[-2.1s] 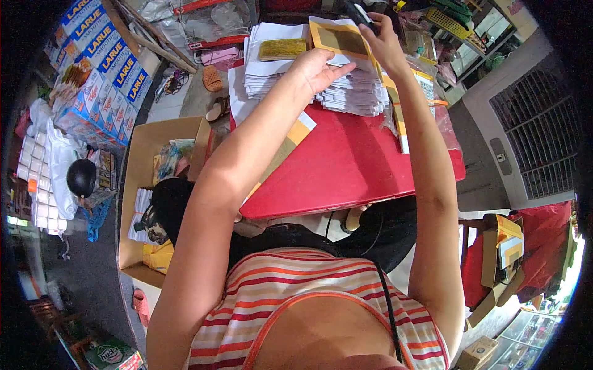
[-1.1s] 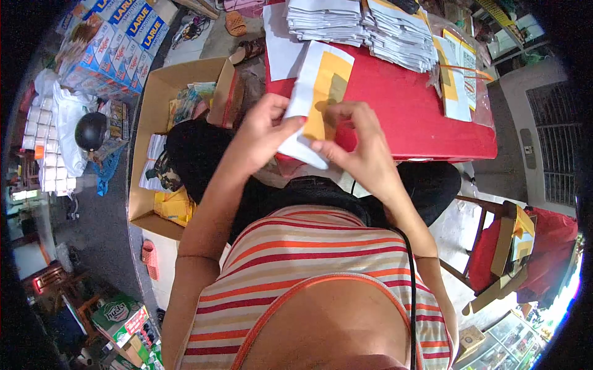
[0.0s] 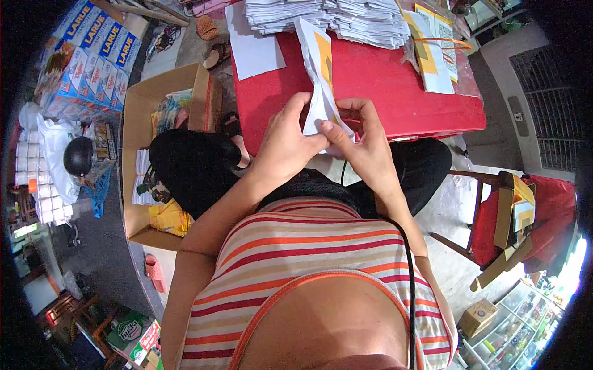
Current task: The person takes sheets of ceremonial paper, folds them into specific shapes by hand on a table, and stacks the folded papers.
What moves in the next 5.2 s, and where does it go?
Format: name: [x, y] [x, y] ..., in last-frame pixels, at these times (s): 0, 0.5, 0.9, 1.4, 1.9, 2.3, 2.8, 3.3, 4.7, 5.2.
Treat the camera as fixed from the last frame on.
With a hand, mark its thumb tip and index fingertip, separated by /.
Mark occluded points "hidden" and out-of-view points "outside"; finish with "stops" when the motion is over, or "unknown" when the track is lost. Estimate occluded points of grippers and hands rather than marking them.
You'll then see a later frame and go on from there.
bundle of white and yellow ceremonial papers: [322, 88] [323, 87] [320, 87] [321, 88] [322, 88] [321, 87] [325, 87] [323, 87] [316, 84] [304, 88]
left hand: [330, 131]/[318, 99] [329, 116]/[320, 102] [322, 113]/[314, 97] [327, 109]/[316, 97] [318, 94]/[312, 99] [329, 108]/[316, 96] [331, 106]/[325, 97] [322, 101]/[319, 97] [324, 114]/[305, 92] [302, 115]/[279, 86]
right hand: [320, 126]/[340, 105] [335, 117]/[341, 107] [314, 155]/[339, 104] [329, 147]/[346, 101] [331, 129]/[348, 96] [330, 137]/[352, 98] [333, 127]/[353, 96] [337, 123]/[351, 99] [325, 172]/[323, 109] [370, 156]/[357, 129]

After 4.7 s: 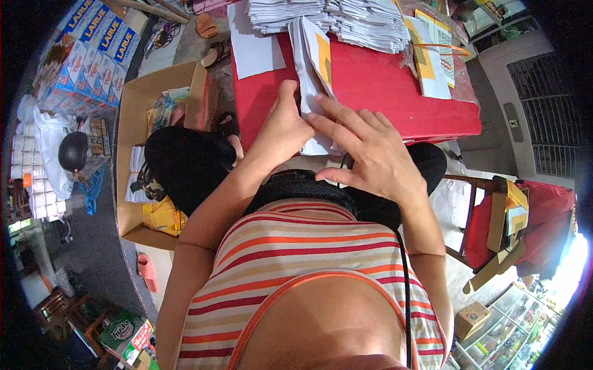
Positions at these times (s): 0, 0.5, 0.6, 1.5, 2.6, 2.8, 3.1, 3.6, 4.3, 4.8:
bundle of white and yellow ceremonial papers: [315, 85] [303, 89] [306, 90] [279, 86] stops
ceremonial paper with gold patch: hidden [346, 96] [349, 99] [332, 99] [337, 87] [337, 87] [339, 86] [359, 99] [373, 103] [365, 108]
left hand: [323, 115]/[305, 93] [300, 116]/[278, 86] [306, 120]/[286, 81] [322, 163]/[336, 125] [351, 158]/[354, 123] [350, 159]/[354, 126] [348, 152]/[352, 124] [365, 144]/[363, 125] [366, 132]/[371, 90] [367, 134]/[361, 91]
right hand: [323, 173]/[323, 110] [366, 158]/[355, 132] [367, 156]/[355, 136] [378, 144]/[375, 130] [373, 108]/[382, 110] [370, 110]/[380, 101] [367, 66]/[379, 60] [396, 101]/[401, 96] [407, 115]/[408, 102] [407, 130]/[394, 106]

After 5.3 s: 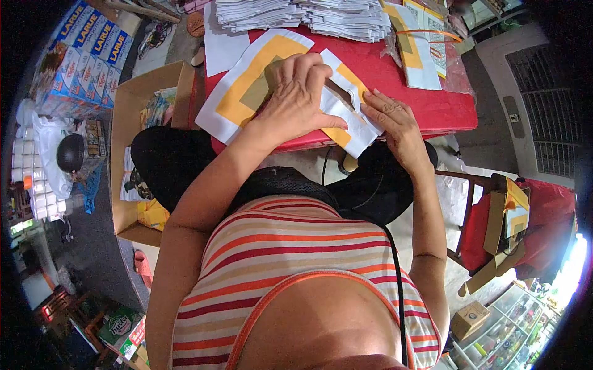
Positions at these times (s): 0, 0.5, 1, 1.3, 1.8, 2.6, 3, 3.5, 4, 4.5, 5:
ceremonial paper with gold patch: [338, 101] [336, 101] [335, 102] [337, 103] [339, 103] [337, 103] [338, 106] [348, 100] outside outside outside
left hand: [340, 122]/[329, 69] [340, 124]/[350, 97] [343, 119]/[345, 91] [341, 116]/[347, 88] [346, 122]/[355, 91] [351, 127]/[358, 81] [350, 137]/[356, 85] [328, 138]/[340, 83] [300, 14]/[315, 6] outside outside

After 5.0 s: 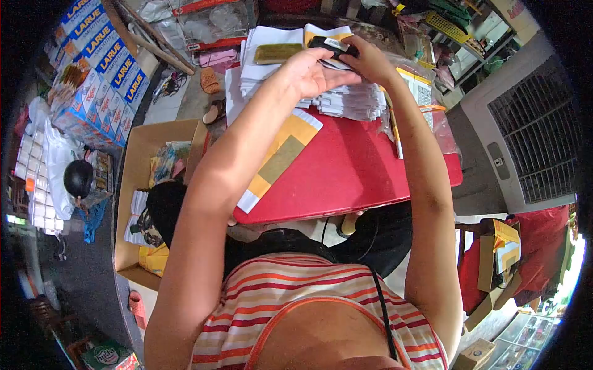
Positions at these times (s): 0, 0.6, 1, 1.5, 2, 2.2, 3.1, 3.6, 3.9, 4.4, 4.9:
bundle of white and yellow ceremonial papers: [278, 159] [264, 167] [282, 176] [282, 176] [282, 177] [283, 174] stops
ceremonial paper with gold patch: [331, 47] [320, 62] hidden hidden hidden hidden hidden hidden hidden hidden hidden
left hand: [332, 52]/[343, 63] [233, 186]/[226, 165] [275, 198]/[275, 177] [273, 193]/[275, 173] [276, 193]/[274, 175] [269, 193]/[274, 174] [284, 192]/[276, 177] [270, 197]/[275, 177] [275, 192]/[280, 177] [280, 186]/[278, 175] [282, 184]/[280, 175]
right hand: [339, 56]/[344, 42] [296, 182]/[302, 158] [281, 215]/[293, 184] [291, 198]/[298, 180] [283, 211]/[294, 187] [298, 207]/[295, 187] [296, 208]/[300, 186] [306, 200]/[304, 188] [304, 196]/[304, 187] [291, 204]/[304, 181] [295, 209]/[305, 172]

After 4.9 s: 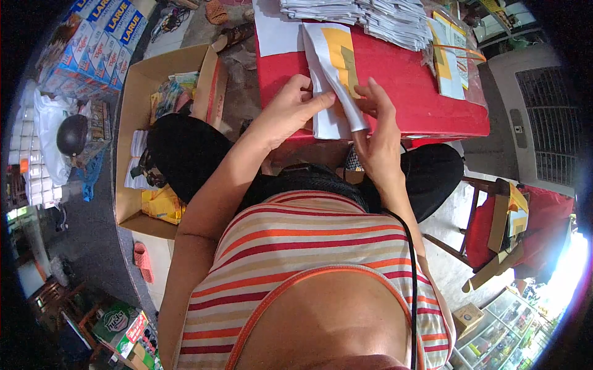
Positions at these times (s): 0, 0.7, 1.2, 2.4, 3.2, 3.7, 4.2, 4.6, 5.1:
bundle of white and yellow ceremonial papers: [333, 80] [334, 79] [332, 80] [330, 79] [322, 76] [307, 72] [301, 67] stops
ceremonial paper with gold patch: hidden hidden hidden hidden [366, 83] [353, 87] [363, 80] [359, 76] [358, 76]
left hand: [328, 96]/[322, 89] [319, 93]/[326, 89] [324, 100]/[326, 96] [329, 101]/[325, 92] [343, 112]/[322, 75] [297, 108]/[311, 77] [346, 131]/[366, 110] [368, 148]/[375, 113] [367, 145]/[373, 109]
right hand: [342, 126]/[363, 83] [334, 124]/[346, 105] [341, 118]/[347, 112] [339, 125]/[332, 89] [378, 148]/[378, 117] [396, 140]/[388, 124] [397, 106]/[400, 108] [392, 98]/[398, 103] [392, 99]/[397, 103]

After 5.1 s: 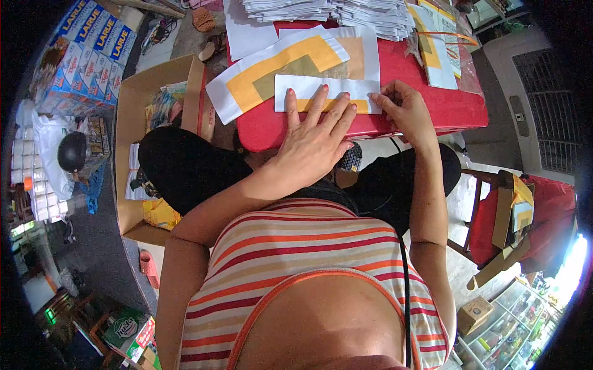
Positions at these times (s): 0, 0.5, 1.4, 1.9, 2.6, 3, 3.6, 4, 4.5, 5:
ceremonial paper with gold patch: [334, 75] [335, 75] [363, 91] [377, 97] [370, 102] [366, 102] [365, 102] [365, 104] [376, 96] outside
left hand: [348, 147]/[351, 109] [347, 149]/[356, 114] [358, 137]/[358, 116] [367, 106]/[380, 86] [360, 89]/[357, 71] [353, 90]/[379, 78] [353, 93]/[376, 82] [349, 87]/[375, 78] [367, 85]/[371, 66] [329, 28]/[343, 16]
right hand: [373, 95]/[380, 99] [381, 105]/[403, 88] [400, 98]/[408, 88] [408, 108]/[413, 99] [412, 124]/[400, 105] [407, 126]/[398, 108] [406, 130]/[393, 112] [407, 142]/[402, 118] [421, 124]/[412, 102] outside

